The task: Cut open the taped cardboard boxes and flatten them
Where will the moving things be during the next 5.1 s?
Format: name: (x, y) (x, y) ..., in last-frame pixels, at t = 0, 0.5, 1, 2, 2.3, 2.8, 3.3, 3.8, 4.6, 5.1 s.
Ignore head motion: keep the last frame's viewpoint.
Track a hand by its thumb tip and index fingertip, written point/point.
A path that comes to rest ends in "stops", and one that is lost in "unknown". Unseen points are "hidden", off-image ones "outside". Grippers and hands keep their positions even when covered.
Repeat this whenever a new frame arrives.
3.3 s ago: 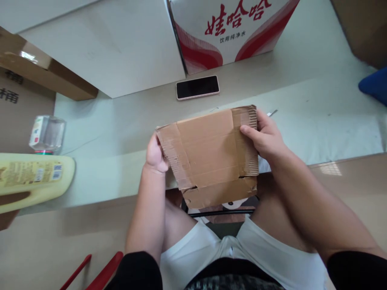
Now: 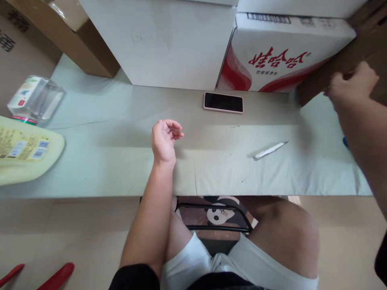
brown cardboard box with torn tape seam: (82, 39) (82, 39) (82, 39) (64, 80) (150, 112) (221, 135) (221, 146) (219, 145) (218, 147) (209, 145)
left hand: (158, 115)/(176, 127) (169, 119)/(182, 130) (157, 126)/(170, 135) (67, 148)/(83, 152) (47, 155)/(50, 153) (157, 120)/(183, 114) (195, 130)/(184, 116) (198, 127)/(196, 113) (186, 134)/(197, 121) (171, 128)/(180, 118)

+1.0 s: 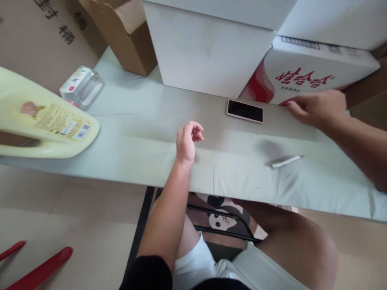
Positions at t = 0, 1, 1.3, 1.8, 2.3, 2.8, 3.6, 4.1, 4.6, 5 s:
brown cardboard box with torn tape seam: (126, 36) (113, 74) (183, 110) (244, 140) (240, 150) (239, 149) (238, 150) (228, 148) (218, 115) (233, 96)
left hand: (193, 123)/(201, 132) (121, 131)/(133, 136) (101, 135)/(104, 133) (206, 117)/(220, 115) (229, 130)/(218, 117) (231, 128)/(230, 116) (217, 133)/(230, 123) (203, 126)/(212, 118) (212, 120)/(214, 119) (212, 117)/(221, 124)
right hand: (289, 107)/(294, 108) (117, 102)/(104, 93) (213, 140)/(205, 149) (278, 164)/(274, 152) (285, 187)/(298, 148) (287, 180)/(284, 159) (287, 180)/(287, 155) (279, 175)/(282, 144) (257, 175)/(268, 145) (273, 169)/(275, 146)

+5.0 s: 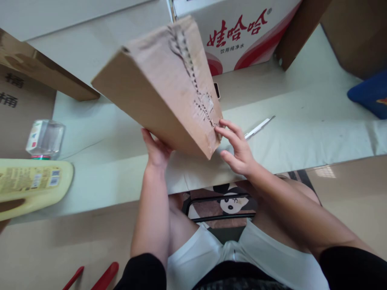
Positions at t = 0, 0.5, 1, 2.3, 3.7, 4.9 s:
white utility knife: (258, 128) (258, 128) (258, 128) (261, 125) (256, 170) (258, 173)
brown cardboard box with torn tape seam: (169, 89) (198, 105) (188, 135) stops
left hand: (141, 126)/(170, 123) (188, 135)/(188, 136) unknown
right hand: (220, 154)/(213, 129) (233, 149)/(226, 131) (225, 153)/(218, 143) (235, 134)/(237, 131) (237, 165)/(224, 153) (229, 163)/(225, 165)

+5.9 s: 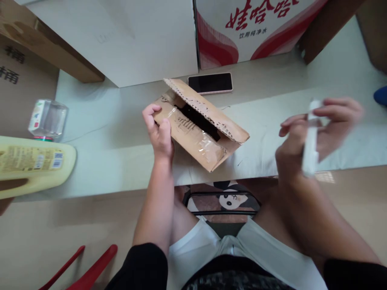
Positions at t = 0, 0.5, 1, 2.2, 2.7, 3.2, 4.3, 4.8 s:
white utility knife: (311, 139) (252, 129) (247, 121) stops
brown cardboard box with torn tape seam: (201, 125) (180, 130) (190, 111) (214, 117) (210, 128) (214, 140) (191, 94) (179, 125)
left hand: (166, 121)/(157, 111) (133, 125)/(139, 116) (141, 116)/(163, 115) (163, 121)/(172, 123) (161, 125)/(177, 129) unknown
right hand: (280, 121)/(271, 122) (252, 132)/(245, 126) (227, 153)/(221, 130) (266, 116)/(262, 130) (277, 115)/(262, 125) (257, 126)/(252, 122) (276, 111)/(263, 115) (257, 148)/(254, 149)

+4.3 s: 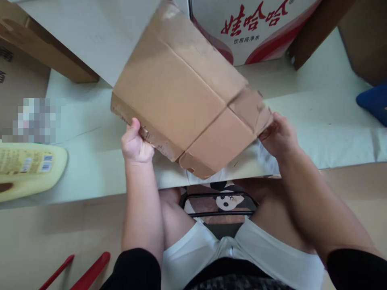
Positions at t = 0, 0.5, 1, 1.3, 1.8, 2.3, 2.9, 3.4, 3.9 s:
brown cardboard box with torn tape seam: (189, 97) (208, 113) outside outside outside (320, 56) stops
brown cardboard box with notched flaps: (54, 50) (54, 50) (54, 50) (54, 50) (54, 50) (54, 50) (54, 50) (64, 94) (222, 132)
left hand: (140, 116)/(145, 115) (121, 115)/(139, 115) (120, 113)/(143, 114) (121, 113)/(141, 113) (120, 110)/(142, 111) (126, 114)/(145, 119) (64, 133)/(86, 136) (6, 179)/(28, 181) (58, 132)/(107, 129)
right hand: (270, 114)/(257, 117) (252, 148)/(249, 150) outside outside (340, 45)/(331, 38) (319, 78)/(313, 73) (54, 106)/(38, 103) (60, 112)/(67, 112) (223, 135)/(231, 109)

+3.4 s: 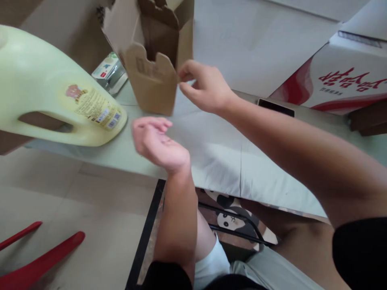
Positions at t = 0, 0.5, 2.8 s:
brown cardboard box with notched flaps: (154, 60) (285, 154) (289, 102)
left hand: (141, 123)/(161, 133) (229, 102)/(249, 115) (271, 119)/(259, 123)
right hand: (185, 80)/(179, 81) (329, 161)/(352, 143) (334, 188)/(319, 150)

